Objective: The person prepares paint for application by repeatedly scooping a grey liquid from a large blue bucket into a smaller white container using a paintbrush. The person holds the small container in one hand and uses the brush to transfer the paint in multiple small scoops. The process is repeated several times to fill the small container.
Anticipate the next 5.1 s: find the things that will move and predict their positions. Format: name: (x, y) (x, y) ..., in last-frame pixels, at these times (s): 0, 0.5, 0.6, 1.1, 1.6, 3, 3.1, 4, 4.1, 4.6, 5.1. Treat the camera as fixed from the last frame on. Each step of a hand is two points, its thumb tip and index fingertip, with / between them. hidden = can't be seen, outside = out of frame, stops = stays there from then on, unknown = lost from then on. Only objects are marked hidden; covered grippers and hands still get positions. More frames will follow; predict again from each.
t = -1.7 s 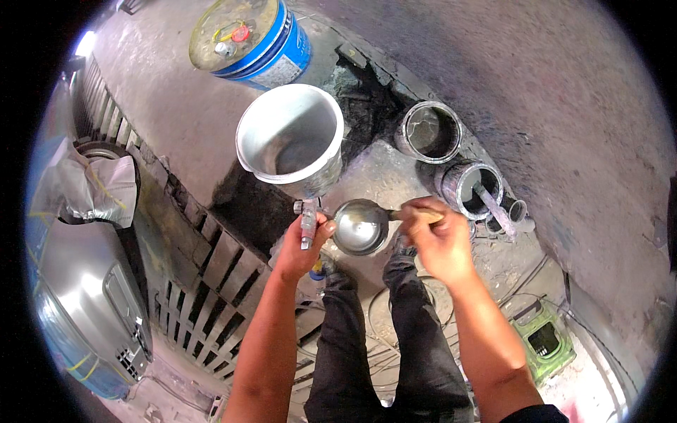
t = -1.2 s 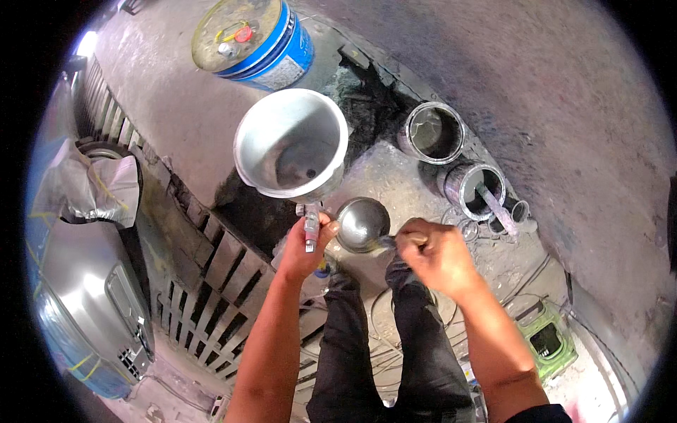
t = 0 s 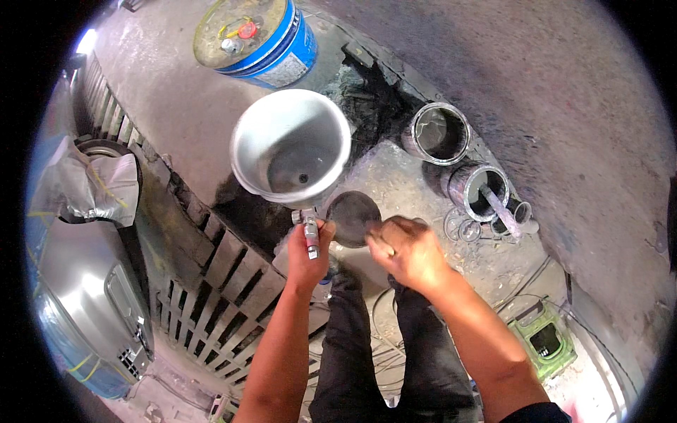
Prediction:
spray gun with plastic paint cup: (298, 174) (272, 201) (273, 203) (259, 193) (253, 186) (249, 193) (253, 191) (226, 188) (230, 188) (301, 210) (284, 205)
round grey cup lid: (353, 219) (339, 218) (337, 218) (334, 222) (333, 226) (324, 221) (325, 219) (304, 205) (309, 208) (370, 226) (468, 154)
wooden-handled paintbrush: (378, 239) (376, 239) (369, 248) (375, 214) (348, 225) (353, 221) (349, 227) (379, 167) (361, 213) (406, 237) (507, 150)
left hand: (329, 227)/(324, 231) (317, 230)/(314, 239) (314, 228)/(312, 239) (307, 230)/(305, 233) (303, 228)/(303, 229) (297, 229)/(295, 226) (297, 228)/(295, 225) (276, 219)/(279, 224) (281, 222)/(284, 226) (339, 241)/(340, 246) (322, 236)/(321, 242)
right hand: (374, 242)/(379, 231) (377, 242)/(384, 237) (371, 248)/(379, 244) (379, 227)/(382, 220) (357, 236)/(351, 225) (359, 242)/(363, 236) (349, 241)/(357, 236) (377, 176)/(375, 173) (362, 207)/(361, 202) (396, 239)/(404, 230) (475, 163)/(485, 156)

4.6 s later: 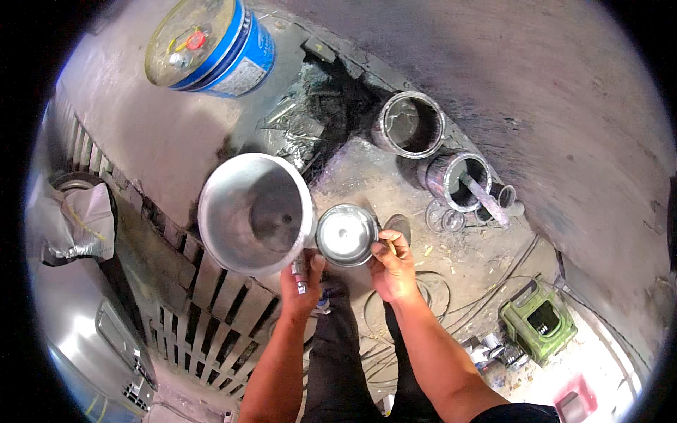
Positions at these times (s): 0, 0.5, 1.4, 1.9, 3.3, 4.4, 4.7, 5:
spray gun with plastic paint cup: (272, 227) (254, 224) (243, 182) (248, 180) (330, 165) (164, 251) (168, 260) (185, 229)
round grey cup lid: (347, 235) (446, 145) (435, 132) (450, 136) (474, 172) (217, 254) (214, 240) (231, 213)
wooden-handled paintbrush: (387, 242) (488, 136) (455, 116) (471, 119) (510, 163) (241, 232) (269, 143) (364, 107)
left hand: (316, 255)/(319, 260) (298, 251)/(297, 257) (280, 221)/(275, 220) (282, 218)/(277, 219) (318, 231)/(308, 222) (204, 281)/(215, 283) (207, 268)/(208, 270) (219, 238)/(222, 240)
right hand: (377, 246)/(385, 235) (454, 154)/(464, 144) (442, 153)/(445, 144) (446, 159)/(448, 150) (470, 191)/(484, 185) (245, 266)/(250, 252) (282, 166)/(285, 151) (366, 112)/(366, 122)

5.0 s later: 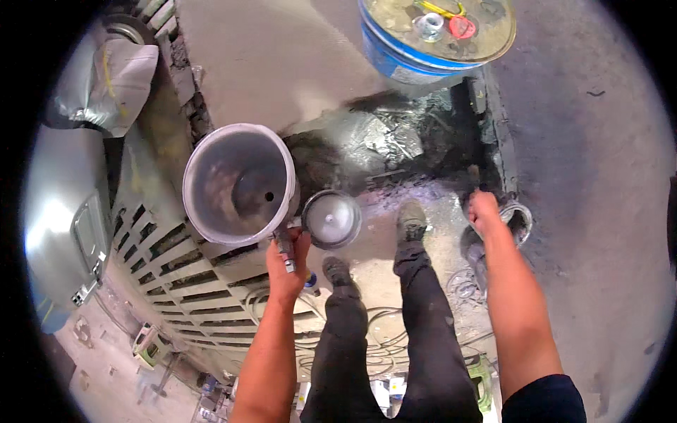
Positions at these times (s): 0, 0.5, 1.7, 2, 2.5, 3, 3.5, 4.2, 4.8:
spray gun with plastic paint cup: (259, 200) (296, 206) (321, 205) (319, 201) (323, 213) (325, 223) (333, 225) (337, 195) (301, 223)
round grey cup lid: (331, 219) (337, 234) (343, 244) (341, 242) (337, 255) (336, 267) (341, 270) (346, 240) hidden
wooden-handled paintbrush: (475, 185) (543, 81) outside outside (317, 102) (308, 189) (318, 197) (404, 15) outside
large blue metal bucket: (435, 30) (435, 30) (403, 20) (395, 28) (349, 105) (356, 124) (360, 127) (402, 48) (406, 29)
left hand: (305, 237)/(304, 240) (312, 246)/(308, 246) (326, 254)/(321, 250) (326, 254)/(319, 251) (323, 264)/(320, 263) (323, 269)/(324, 267) (329, 273)/(329, 270) (329, 246)/(328, 245) (302, 262)/(297, 252)
right hand: (474, 190)/(468, 198) (518, 95)/(525, 118) (421, 9)/(428, 18) (411, 17)/(426, 24) (326, 141)/(337, 144) (320, 202)/(323, 194) (330, 209)/(332, 198) (416, 47)/(429, 55) (433, 8)/(440, 9)

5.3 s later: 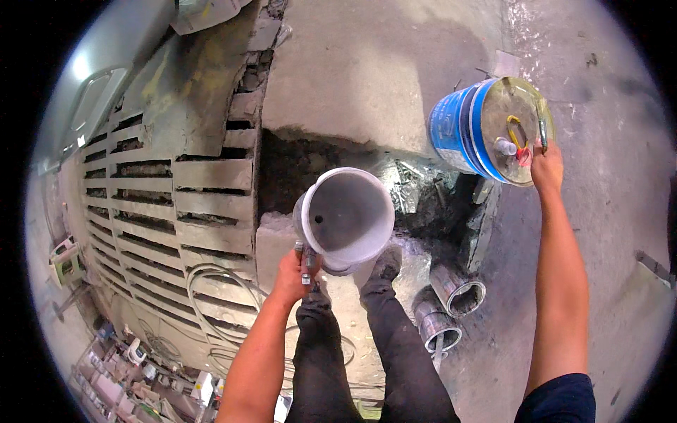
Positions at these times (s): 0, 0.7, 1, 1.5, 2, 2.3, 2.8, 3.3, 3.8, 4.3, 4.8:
spray gun with plastic paint cup: (330, 226) (325, 246) (334, 253) (356, 264) (369, 278) (371, 281) (372, 279) (372, 275) (382, 285) (386, 292) (391, 291)
round grey cup lid: hidden (307, 279) (309, 276) (327, 285) (340, 292) (343, 296) (348, 299) (346, 298) (348, 314) (350, 326) (357, 326)
wooden-handled paintbrush: (543, 132) (388, 284) (424, 300) (465, 317) (455, 352) (454, 347) (461, 352) (468, 357) (490, 332) (489, 349) (490, 346)
left hand: (317, 266)/(314, 257) (287, 275)/(291, 267) (286, 273)/(294, 265) (307, 283)/(316, 273) (324, 289)/(333, 282) (326, 291)/(338, 284) (330, 295)/(340, 287) (329, 291)/(336, 286) (336, 307)/(336, 302) (340, 317)/(338, 311) (346, 316)/(345, 311)
right hand: (535, 139)/(539, 143) (420, 305)/(405, 288) (409, 324)/(398, 309) (478, 337)/(480, 326) (465, 363)/(463, 354) (462, 359)/(460, 348) (442, 333)/(442, 327) (484, 364)/(481, 355) (505, 338)/(498, 335) (503, 351)/(501, 345) (473, 343)/(473, 337)

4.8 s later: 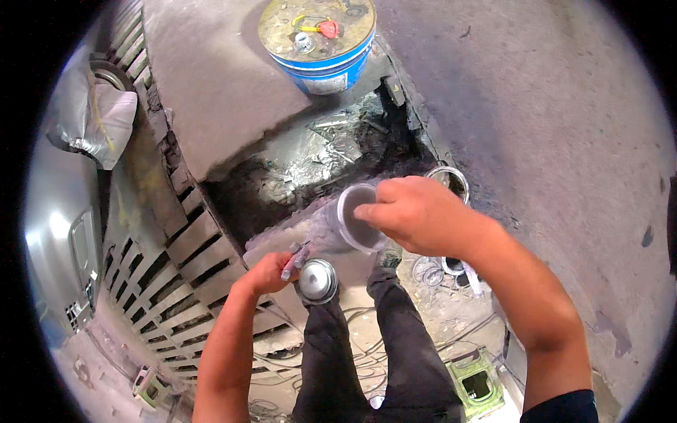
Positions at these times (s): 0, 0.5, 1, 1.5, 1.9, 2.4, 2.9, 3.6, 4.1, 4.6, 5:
spray gun with plastic paint cup: (329, 229) (323, 230) (308, 213) (324, 200) (326, 199) (323, 202) (341, 211) (365, 235) (359, 242) (344, 246) (330, 256)
round grey cup lid: (315, 280) (305, 263) (293, 245) (318, 257) (331, 265) (332, 280) (333, 284) (329, 279) (326, 271) stops
wooden-handled paintbrush: (400, 212) (394, 206) (406, 232) (433, 191) (417, 193) (437, 176) (455, 169) (430, 208) (451, 178) (449, 192) (469, 206)
left hand: (296, 275)/(294, 270) (287, 264)/(282, 260) (275, 250)/(275, 242) (301, 253)/(298, 250) (315, 260)/(311, 258) (308, 268)/(303, 270) (313, 273)/(309, 273) (318, 268)/(316, 266) (306, 271)/(310, 258) (301, 262)/(304, 252) (294, 263)/(296, 256)
right hand: (385, 223)/(380, 215) (439, 227)/(420, 213) (432, 242)/(423, 231) (448, 201)/(456, 200) (426, 208)/(429, 202) (464, 182)/(460, 181) (480, 164)/(477, 165) (432, 186)/(442, 187) (461, 147)/(463, 153) (455, 160)/(458, 168) (484, 172)/(484, 180)

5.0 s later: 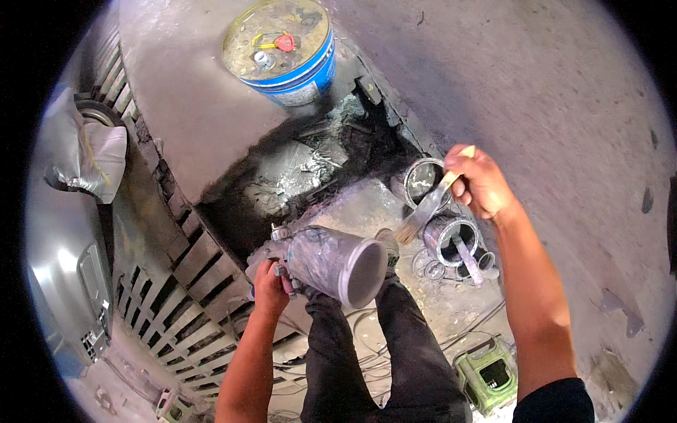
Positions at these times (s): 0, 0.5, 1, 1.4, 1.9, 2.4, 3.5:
spray gun with plastic paint cup: (316, 262) (301, 242) (301, 232) (309, 259) (284, 245) (276, 198) (286, 254)
round grey cup lid: (312, 281) (310, 282) (315, 295) (324, 302) (347, 268) (375, 242) (366, 227)
wooden-handled paintbrush: (436, 196) (384, 166) (418, 190) (419, 187) (364, 247) (403, 235) (399, 219)
left hand: (283, 274)/(283, 266) (288, 276)/(286, 274) (292, 290)/(287, 288) (298, 290)/(295, 281) (298, 280)/(297, 270) (302, 241)/(293, 233) (279, 281)/(275, 276)
right hand: (447, 157)/(448, 165) (420, 132)/(416, 147) (457, 167)/(448, 177) (459, 194)/(442, 186) (365, 270)/(363, 263) (397, 251)/(402, 243) (389, 239)/(394, 232)

